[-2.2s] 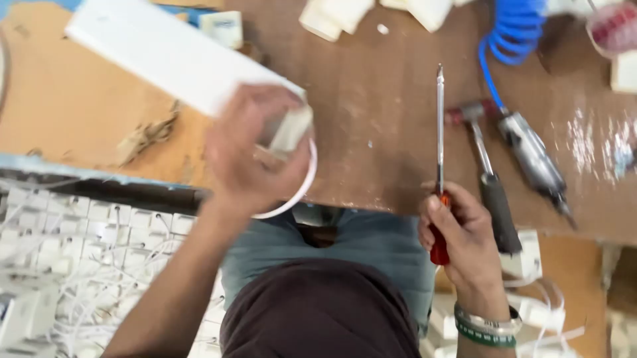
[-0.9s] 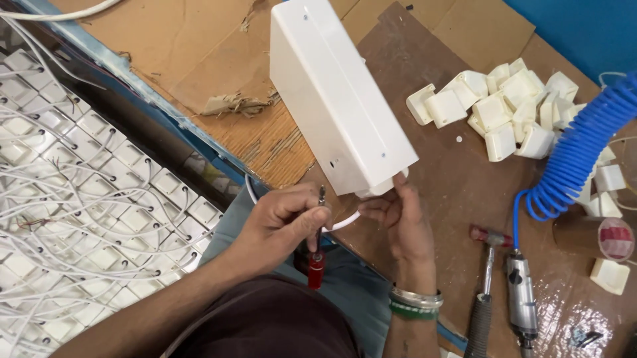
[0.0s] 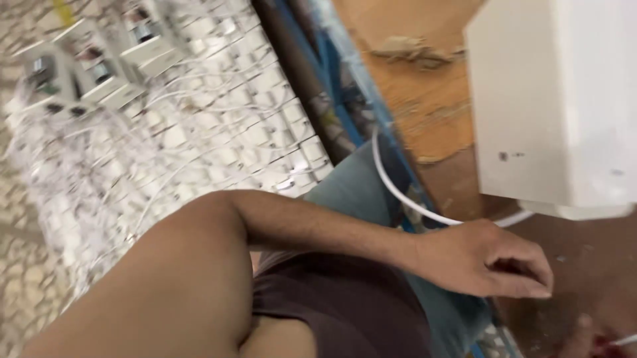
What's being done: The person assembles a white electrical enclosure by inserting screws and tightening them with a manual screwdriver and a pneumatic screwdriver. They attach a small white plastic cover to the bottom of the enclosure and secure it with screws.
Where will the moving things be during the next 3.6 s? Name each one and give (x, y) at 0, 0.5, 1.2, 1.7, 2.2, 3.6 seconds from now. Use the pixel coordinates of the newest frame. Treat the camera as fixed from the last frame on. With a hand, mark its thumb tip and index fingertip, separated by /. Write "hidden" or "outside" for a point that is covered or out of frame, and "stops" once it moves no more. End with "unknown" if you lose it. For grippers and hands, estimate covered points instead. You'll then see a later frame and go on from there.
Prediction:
white metal enclosure with cable: (557, 109) (531, 122) (592, 137) outside outside (415, 315)
red-handled screwdriver: (612, 345) outside outside stops
small white plastic cover: (579, 211) (568, 227) (586, 265) outside outside (427, 323)
left hand: (529, 291)/(540, 289) (433, 232)/(439, 206) (363, 350)/(349, 330) unknown
right hand: (615, 271)/(621, 252) (551, 214)/(592, 195) (536, 214)/(631, 218) outside outside (402, 342)/(398, 332)

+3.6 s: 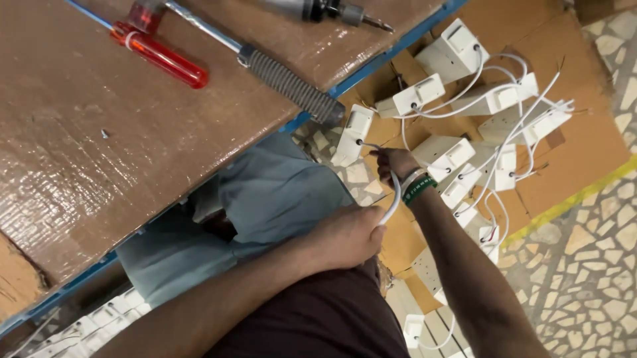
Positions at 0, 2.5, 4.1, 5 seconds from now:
left hand: (384, 228)/(374, 225) (54, 305)/(63, 284) unknown
right hand: (382, 148)/(371, 153) (150, 154)/(145, 149) outside (118, 92)/(102, 83)

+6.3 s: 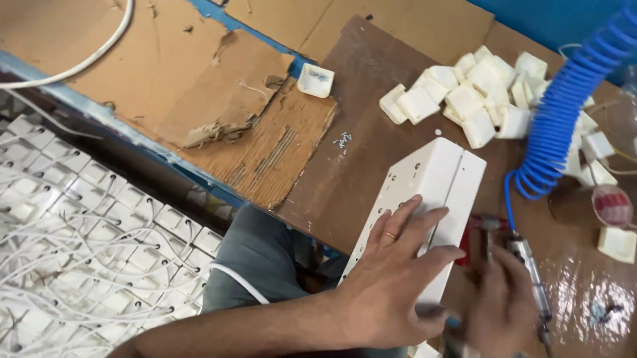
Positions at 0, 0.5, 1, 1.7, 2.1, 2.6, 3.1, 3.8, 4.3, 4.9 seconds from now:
white metal enclosure with cable: (418, 219) (406, 224) (426, 194) (424, 188) (416, 187) (418, 195) (414, 189) (438, 191) stops
left hand: (436, 317)/(455, 250) (349, 151)/(354, 137) (327, 180)/(334, 167) (291, 144)/(296, 137) (276, 160)/(280, 147) (291, 177)/(291, 176) (303, 177)/(297, 179) (279, 161)/(279, 157) (291, 191)/(304, 187) (332, 147)/(322, 119)
right hand: (488, 266)/(487, 255) (400, 292)/(399, 282) (447, 254)/(451, 246) (457, 259)/(458, 249) (447, 262)/(448, 255) (445, 262)/(450, 255) (445, 255)/(445, 247) (335, 224)/(334, 210) (328, 228)/(336, 210) (397, 263)/(484, 256)

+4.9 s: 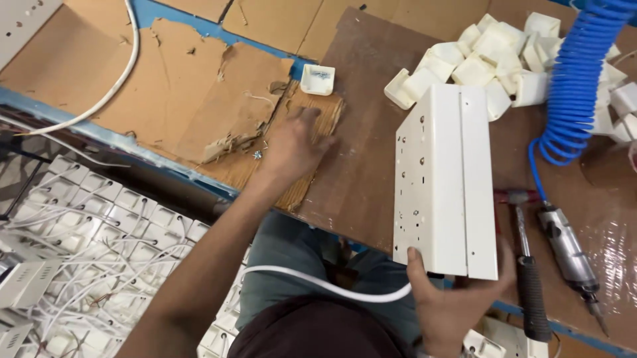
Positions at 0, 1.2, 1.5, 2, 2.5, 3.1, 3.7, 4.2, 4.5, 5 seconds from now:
white metal enclosure with cable: (446, 181) (405, 117) (438, 176) (436, 182) (410, 170) (405, 170) (400, 172) stops
red-headed mallet: (526, 259) (526, 259) (526, 259) (526, 259) (526, 259) (524, 251) (577, 215) (504, 280) (493, 274) (493, 275)
left hand: (332, 143)/(320, 116) (321, 271)/(318, 265) (332, 233)/(332, 217) (340, 117)/(362, 115) (458, 209)/(439, 144) (455, 228)/(435, 151) (448, 228)/(432, 154) stops
right hand: (408, 255)/(497, 241) (404, 181)/(480, 155) (454, 245)/(519, 209) (561, 220)/(539, 188) (535, 192)/(504, 178) (516, 262)/(534, 257) (577, 227)/(595, 205) (481, 274)/(483, 265) (481, 273)/(481, 265) (479, 273)/(478, 268)

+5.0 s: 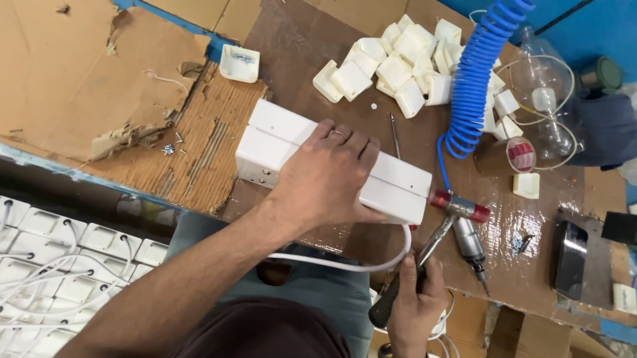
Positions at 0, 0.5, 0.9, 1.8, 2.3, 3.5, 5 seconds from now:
white metal enclosure with cable: (333, 166) (340, 167) (326, 165) (314, 170) (314, 168) (320, 161) (323, 159)
red-headed mallet: (421, 261) (468, 247) (521, 161) (361, 104) (357, 132) (417, 259) (421, 230)
left hand: (382, 223)/(364, 144) (389, 226)/(371, 145) (374, 222)/(360, 141) (360, 230)/(343, 152) (369, 227)/(343, 155) (377, 223)/(353, 139) (149, 155)/(142, 141)
right hand: (408, 259)/(407, 254) (449, 249)/(453, 243) (509, 178)/(514, 145) (362, 142)/(346, 88) (365, 162)/(343, 102) (432, 250)/(399, 270) unknown

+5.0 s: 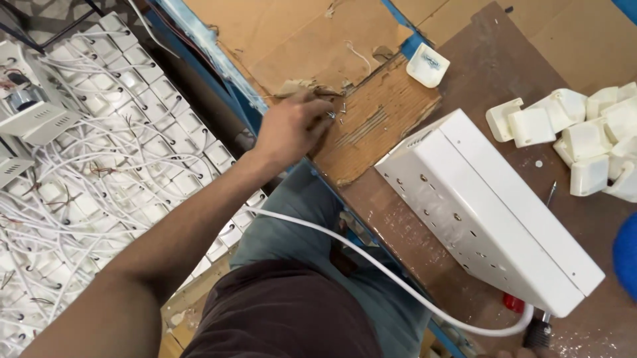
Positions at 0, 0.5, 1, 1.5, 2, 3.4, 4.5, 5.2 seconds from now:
white metal enclosure with cable: (490, 214) (490, 214) (490, 214) (490, 214) (490, 214) (490, 214) (490, 183) (474, 180)
silver pneumatic screwdriver: hidden hidden hidden outside (607, 354) outside outside outside
left hand: (329, 121)/(330, 108) (330, 123)/(331, 120) (418, 266)/(432, 261) (428, 271)/(438, 270) (432, 277)/(440, 273) (480, 304)/(504, 278) (564, 279)/(604, 224) (531, 278)/(559, 234)

